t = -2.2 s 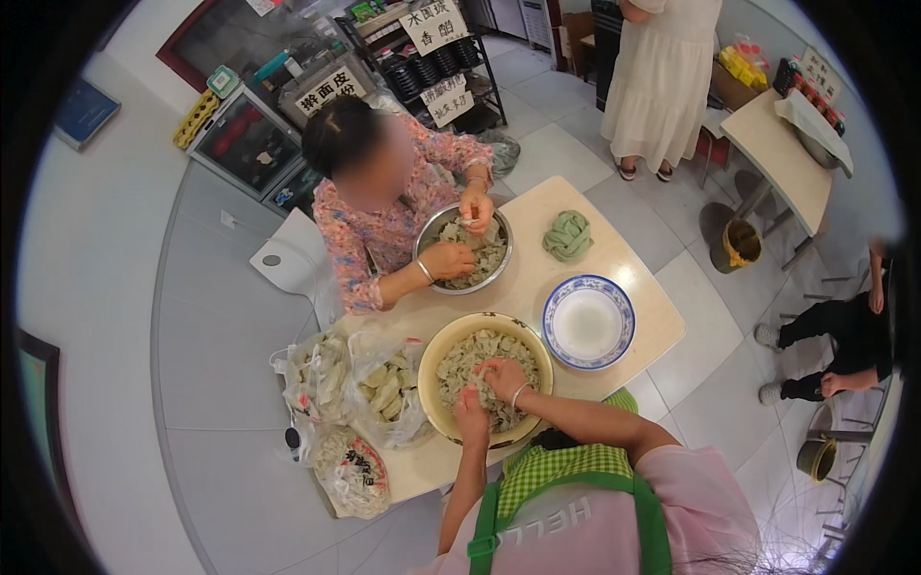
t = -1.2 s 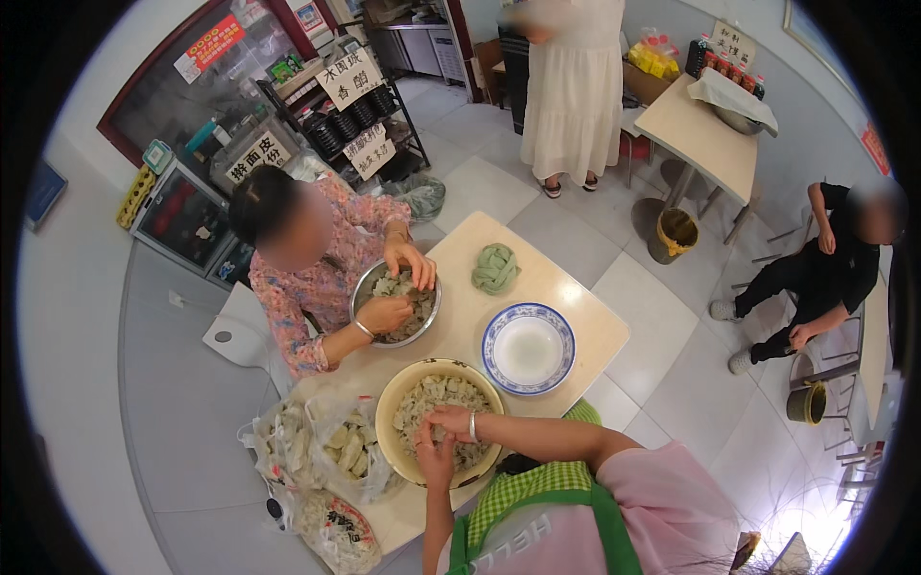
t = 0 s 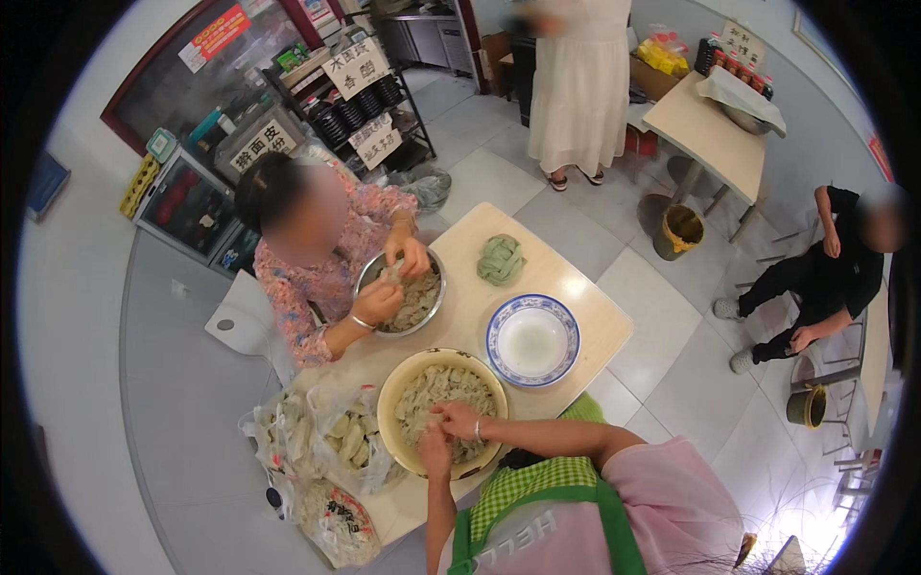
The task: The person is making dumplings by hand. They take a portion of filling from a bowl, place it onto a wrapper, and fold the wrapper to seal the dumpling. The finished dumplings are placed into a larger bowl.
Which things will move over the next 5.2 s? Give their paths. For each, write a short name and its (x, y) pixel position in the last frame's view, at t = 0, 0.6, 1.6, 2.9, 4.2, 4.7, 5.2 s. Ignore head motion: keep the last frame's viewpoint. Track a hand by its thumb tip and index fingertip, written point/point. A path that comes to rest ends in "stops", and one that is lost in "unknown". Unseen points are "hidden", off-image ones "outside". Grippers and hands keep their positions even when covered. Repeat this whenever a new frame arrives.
left hand: (433, 422)/(446, 430) (443, 425)/(449, 440) (442, 436)/(443, 447) (435, 433)/(437, 434) (425, 426)/(429, 429) (431, 417)/(436, 421) (447, 418)/(424, 396)
right hand: (439, 423)/(436, 415) (438, 413)/(430, 410) (442, 428)/(428, 422) (446, 417)/(437, 406) (436, 433)/(429, 424) (444, 412)/(443, 409) (475, 423)/(446, 388)

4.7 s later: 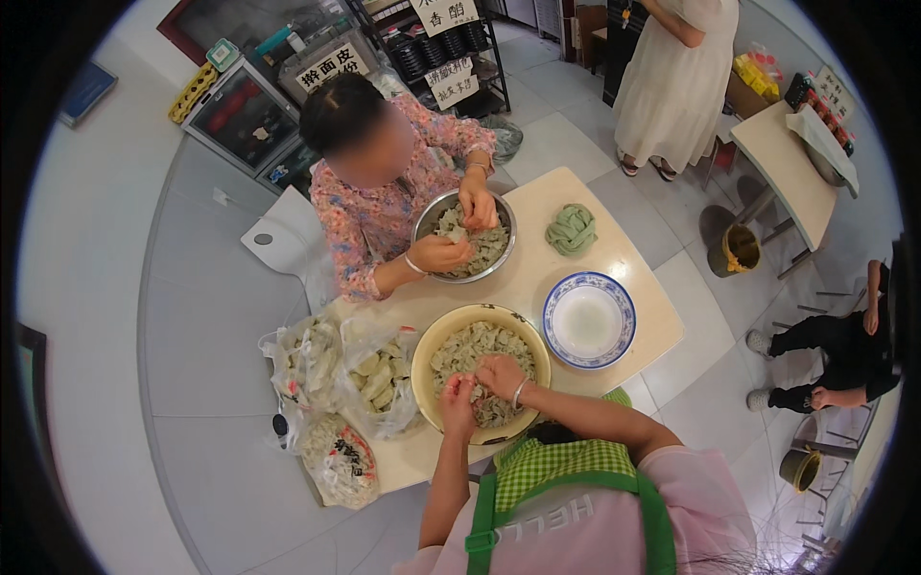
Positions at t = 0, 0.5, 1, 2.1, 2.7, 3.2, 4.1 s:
small torn piece of beige dough: (473, 381) (459, 382) (444, 382) (454, 388) (489, 361) (483, 371) (471, 389)
left hand: (467, 375)/(471, 380) (480, 379)/(461, 350) (459, 381)/(442, 365) (457, 386)/(457, 383) (469, 380)/(468, 383) (477, 384)/(476, 384) (468, 385)/(467, 383)
right hand: (480, 372)/(479, 369) (506, 389)/(486, 348) (486, 373)/(467, 344) (468, 389)/(461, 378) (484, 374)/(479, 362) (490, 369)/(485, 353) (478, 387)/(477, 381)

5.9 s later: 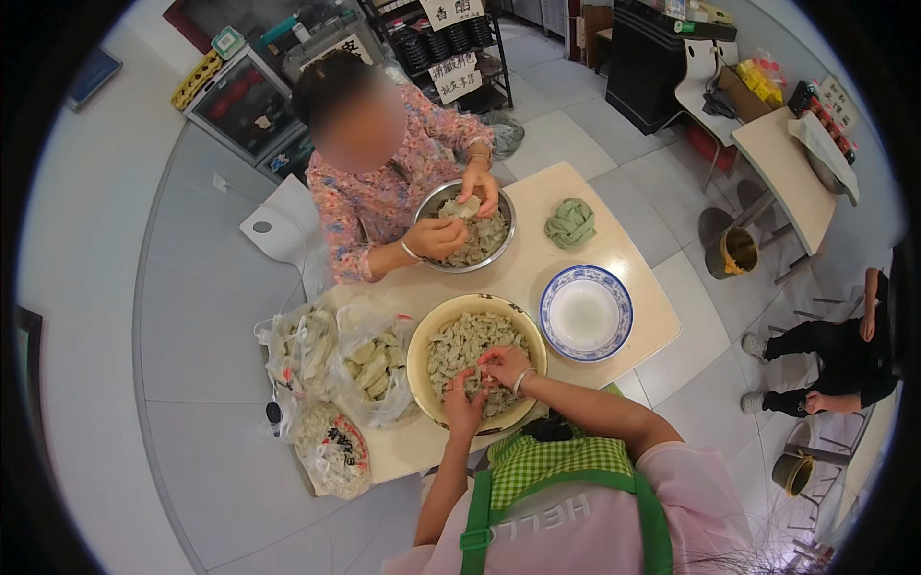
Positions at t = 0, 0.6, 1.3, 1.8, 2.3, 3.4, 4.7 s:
pale spongy dough slab: hidden hidden hidden (385, 357) (380, 373) (443, 382) (549, 321)
left hand: (480, 386)/(469, 372) (463, 376)/(461, 374) (480, 385)/(478, 379) (387, 366)/(376, 350) (363, 375)/(361, 358) (407, 383)/(415, 368) (580, 309)/(575, 316)
right hand: (483, 369)/(483, 363) (478, 381)/(477, 363) (484, 369)/(472, 354) (483, 360)/(476, 349) (447, 365)/(439, 344) (468, 350)/(463, 336) (539, 291)/(535, 304)

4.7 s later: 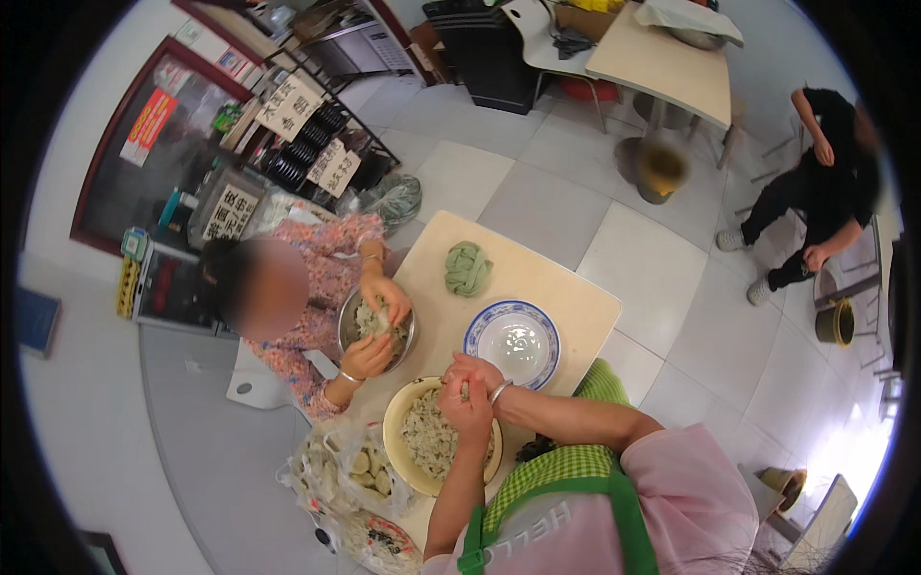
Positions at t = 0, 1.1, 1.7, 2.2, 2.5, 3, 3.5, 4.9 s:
pale spongy dough slab: (466, 385) (486, 355) (477, 367) (478, 371) (472, 361) (461, 361) (477, 355) (488, 351)
left hand: (474, 372)/(477, 378) (461, 332)/(476, 340) (477, 369)/(471, 366) (461, 365)/(463, 361) (461, 370)/(456, 358) (464, 343)/(458, 344) (469, 321)/(473, 338) (504, 328)/(498, 341)
right hand: (457, 356)/(457, 371) (490, 333)/(485, 347) (487, 371)/(488, 358) (479, 356)/(474, 357) (486, 353)/(478, 347) (474, 338)/(470, 355) stops

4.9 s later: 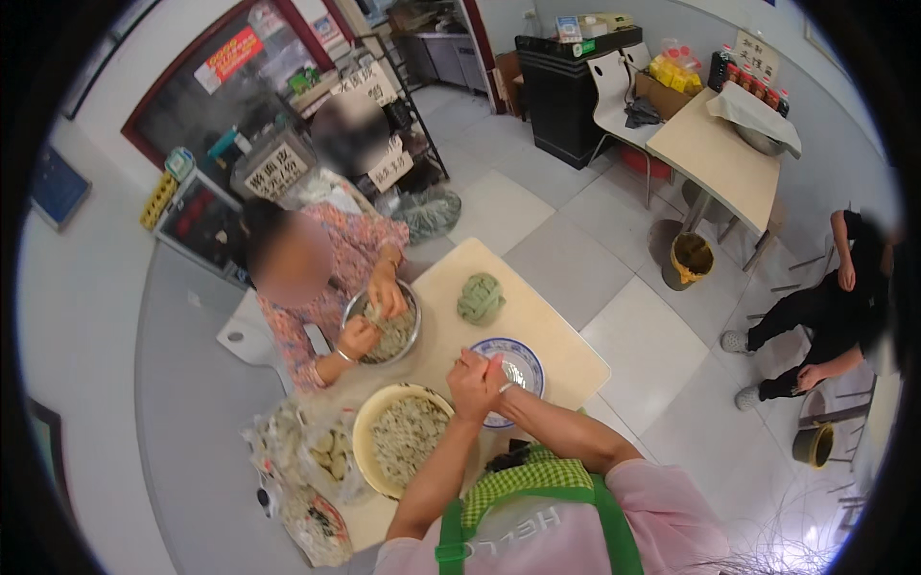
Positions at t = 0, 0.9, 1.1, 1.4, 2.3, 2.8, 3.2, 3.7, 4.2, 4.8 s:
pale spongy dough slab: (478, 375) (487, 355) (491, 352) (490, 353) (490, 355) (509, 360) (507, 362) (510, 363) (479, 378) hidden
left hand: (499, 359)/(490, 369) (490, 328)/(489, 343) (499, 328)/(494, 339) (505, 342)/(496, 330) (477, 336)/(475, 338) (495, 338)/(501, 354) (495, 337)/(501, 353) (492, 338)/(505, 353) (463, 363)/(470, 367) (338, 439)/(327, 440)
right hand: (464, 358)/(459, 368) (490, 331)/(477, 340) (494, 326)/(475, 334) (502, 319)/(476, 335) (496, 343)/(483, 343) (516, 343)/(499, 348) (514, 349)/(498, 355) (519, 350)/(504, 356) (479, 361)/(473, 372) (430, 422)/(421, 409)

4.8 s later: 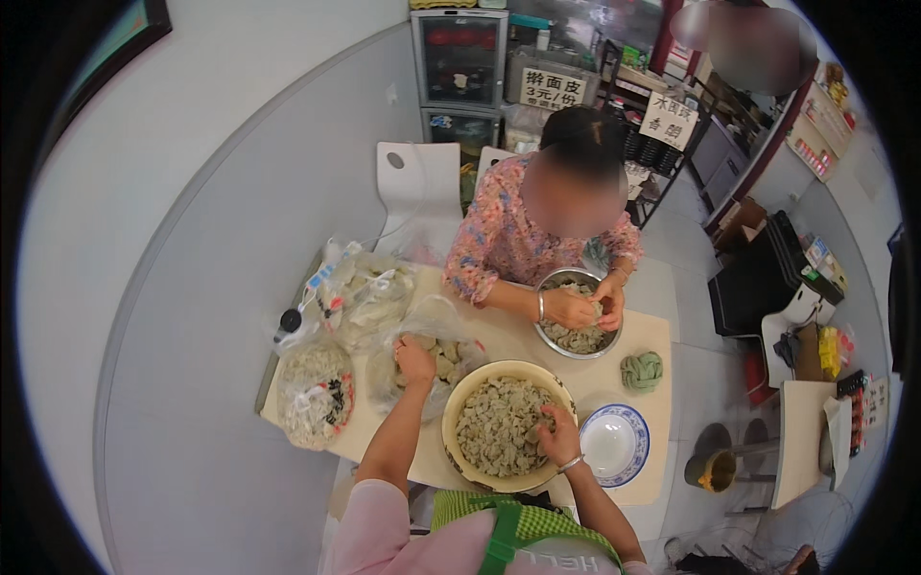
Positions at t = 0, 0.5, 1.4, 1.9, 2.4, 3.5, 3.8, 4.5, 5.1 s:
pale spongy dough slab: (420, 354) (421, 357) (598, 432) (608, 427) (596, 426) (604, 418) (598, 426) (627, 446) (614, 427)
left hand: (420, 348)/(409, 340) (433, 361)/(421, 358) (597, 428)/(594, 415) (609, 431)/(604, 417) (593, 430)/(593, 423) (603, 426)/(606, 413) (599, 421)/(604, 410) (653, 455)/(652, 444) (641, 429)/(628, 429)
right hand: (541, 427)/(544, 411) (540, 421)/(540, 409) (600, 437)/(604, 423) (604, 435)/(610, 420) (593, 437)/(607, 416) (608, 422)/(610, 412) (608, 420)/(606, 412) (637, 401)/(622, 411) (614, 406)/(600, 408)

